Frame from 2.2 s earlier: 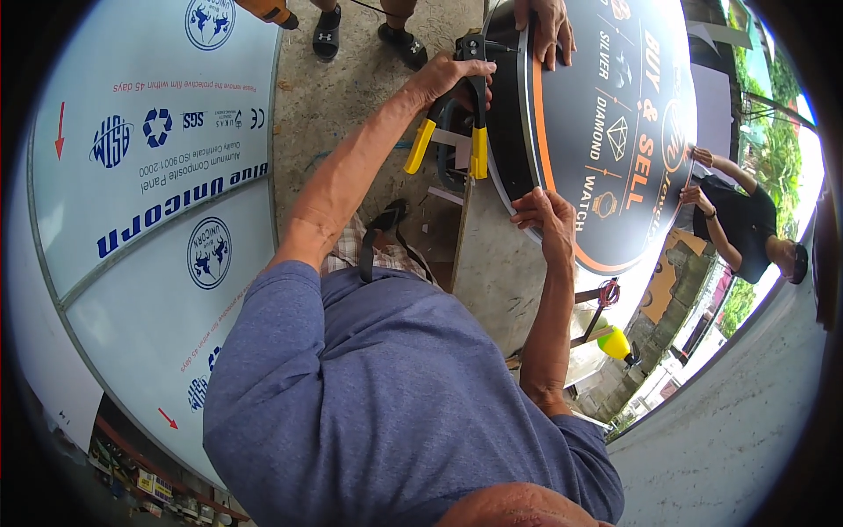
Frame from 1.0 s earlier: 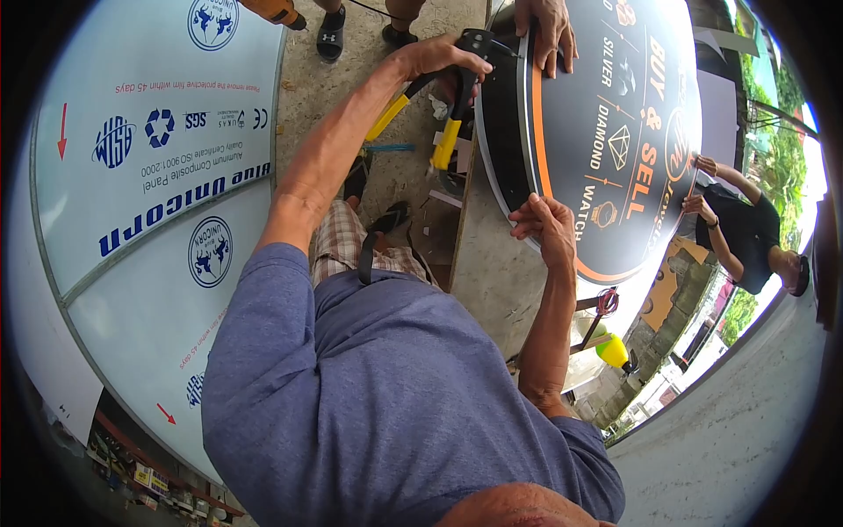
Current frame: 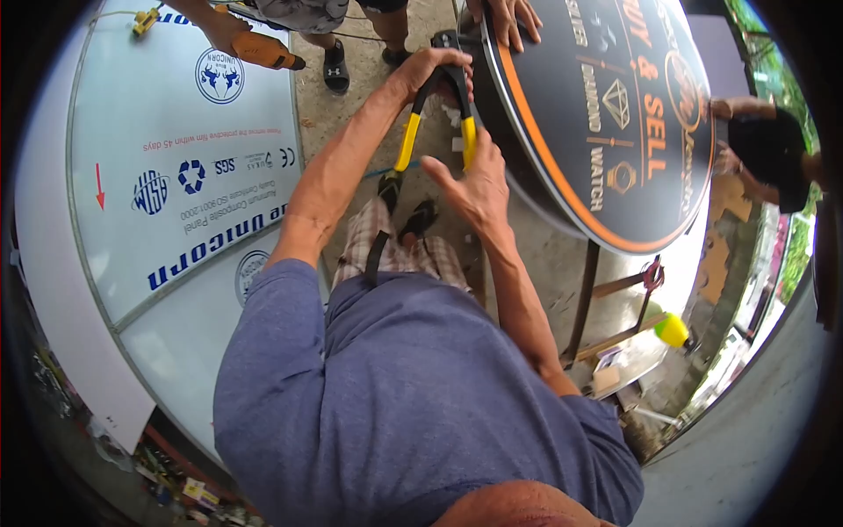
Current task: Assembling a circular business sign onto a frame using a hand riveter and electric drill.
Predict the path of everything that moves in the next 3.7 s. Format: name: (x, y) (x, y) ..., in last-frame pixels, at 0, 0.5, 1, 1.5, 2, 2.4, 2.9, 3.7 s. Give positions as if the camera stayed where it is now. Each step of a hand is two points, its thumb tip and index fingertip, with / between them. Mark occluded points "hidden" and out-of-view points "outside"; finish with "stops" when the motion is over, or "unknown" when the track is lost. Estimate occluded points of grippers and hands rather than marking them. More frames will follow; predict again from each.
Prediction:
black hand riveter with yellow handles: (445, 74) (452, 76) (454, 89) (456, 80) (457, 79) (456, 79) (460, 85) (459, 78)
left hand: (466, 59)/(470, 72) (463, 67)/(480, 88) (478, 88)/(475, 104) (466, 95)/(478, 95) (460, 86)/(479, 96) (467, 82)/(478, 99) (492, 87)/(479, 102) (471, 82)/(487, 97)
right hand: (429, 165)/(487, 133) (417, 156)/(491, 126) (442, 157)/(483, 131) (473, 144)/(486, 132) (472, 142)/(489, 132) (418, 161)/(496, 130) (458, 158)/(484, 135) (441, 147)/(500, 129)

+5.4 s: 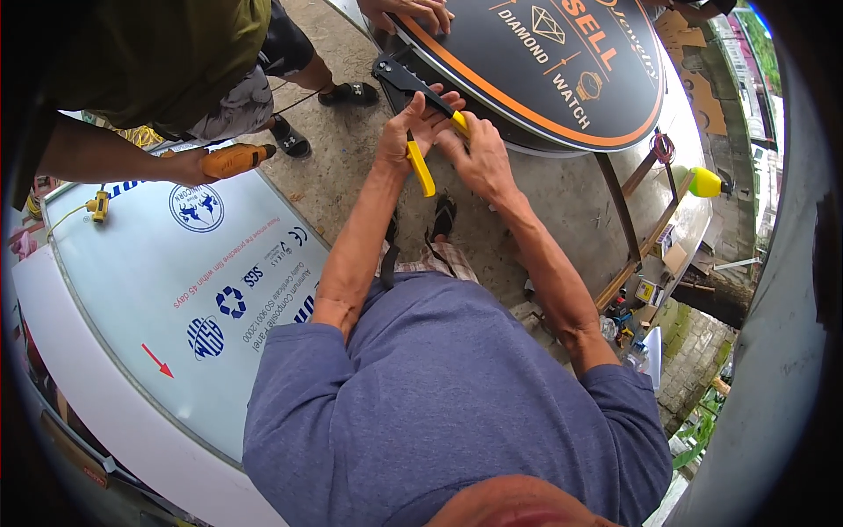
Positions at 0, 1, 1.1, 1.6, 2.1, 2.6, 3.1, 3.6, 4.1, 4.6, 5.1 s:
black hand riveter with yellow handles: (412, 87) (426, 189) (466, 204) (587, 257) (586, 217) (582, 216) (589, 222) (591, 219) (593, 220) (605, 218) (570, 208)
small silver blind rivet: hidden hidden hidden hidden (597, 219) (593, 229) (631, 213) (633, 211) (635, 212) (643, 205) (602, 181)
left hand: (414, 90)/(442, 90) (456, 180)/(447, 191) (496, 206)/(485, 214) (598, 247)/(591, 248) (573, 222)/(566, 217) (563, 226)/(562, 223) (570, 237)/(568, 232) (572, 236)/(571, 230) (574, 235)/(573, 229) (585, 234)/(583, 225) (553, 225)/(549, 213)
right hand: (435, 144)/(463, 118) (461, 243)/(462, 209) (478, 264)/(491, 231) (560, 286)/(564, 281) (590, 241)/(594, 236) (589, 229)/(590, 232) (626, 217)/(626, 211) (627, 215)/(627, 209) (629, 216)/(630, 208) (640, 211)/(630, 200) (583, 225)/(583, 212)

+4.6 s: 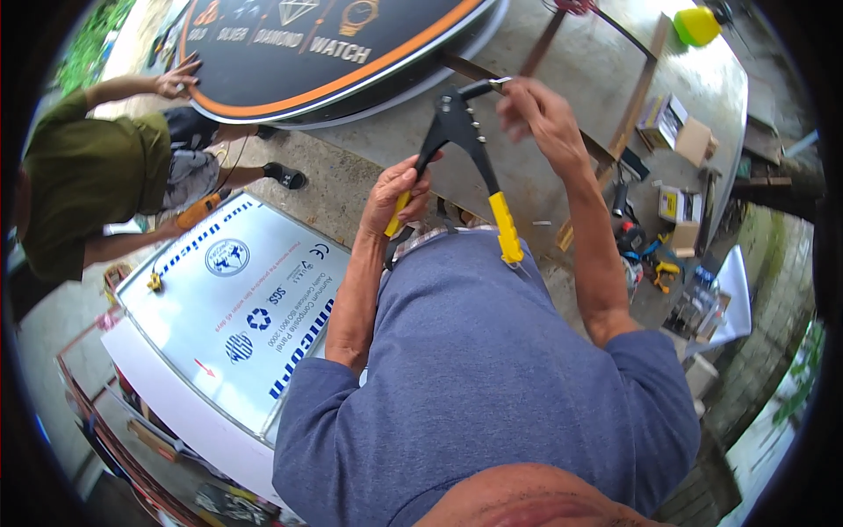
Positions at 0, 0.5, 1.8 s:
black hand riveter with yellow handles: (457, 132) (462, 137) (465, 154)
small silver blind rivet: (502, 82) (471, 86) hidden
left hand: (411, 171)/(437, 155) (435, 168)/(441, 154) (217, 102)/(211, 99)
right hand: (511, 92)/(501, 86) (487, 149)/(486, 133) (486, 144)/(484, 131)

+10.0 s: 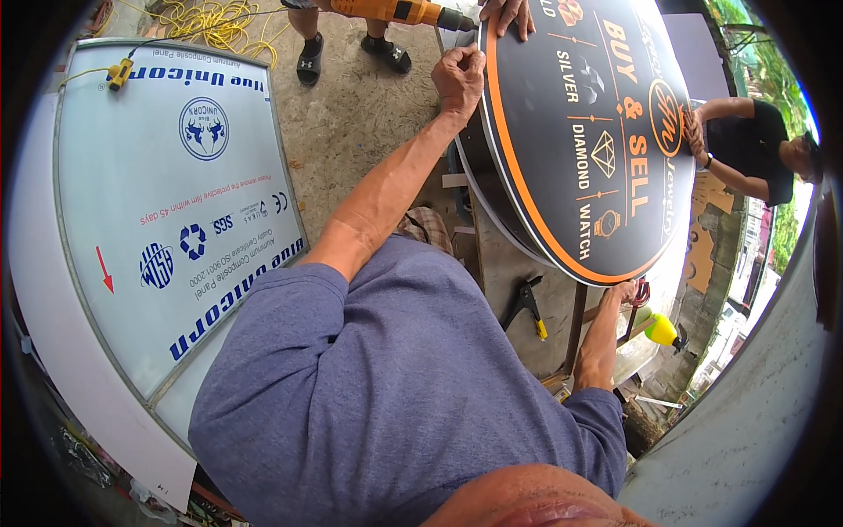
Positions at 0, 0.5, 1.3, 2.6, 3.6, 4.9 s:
black hand riveter with yellow handles: (526, 300) (526, 300) (522, 311) (409, 57) (423, 48) (437, 39)
small silver blind rivet: hidden hidden hidden (454, 30) (479, 34) hidden
left hand: (479, 53)/(477, 49) (466, 42)/(462, 43) (456, 32)/(454, 29) (432, 41)/(436, 41) (457, 32)/(463, 32) (467, 35)/(470, 32)

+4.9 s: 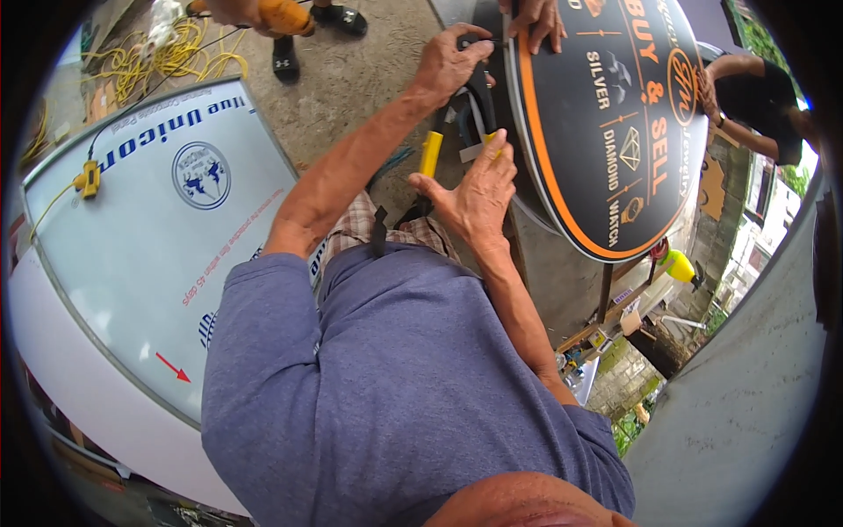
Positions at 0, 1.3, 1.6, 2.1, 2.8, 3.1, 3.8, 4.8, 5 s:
left hand: (491, 47)/(489, 37) (494, 98)/(499, 106) (441, 108)/(477, 100) (477, 90)/(494, 105) (461, 104)/(483, 96) (437, 115)/(475, 98) (474, 80)/(491, 92) (501, 87)/(488, 96) (501, 88)/(488, 100)
right hand: (411, 181)/(505, 134) (478, 152)/(494, 136) (494, 151)/(505, 142) (423, 173)/(511, 141) (498, 147)/(510, 140) (499, 147)/(507, 143) (402, 170)/(507, 137) (458, 164)/(491, 136) (461, 165)/(488, 138)

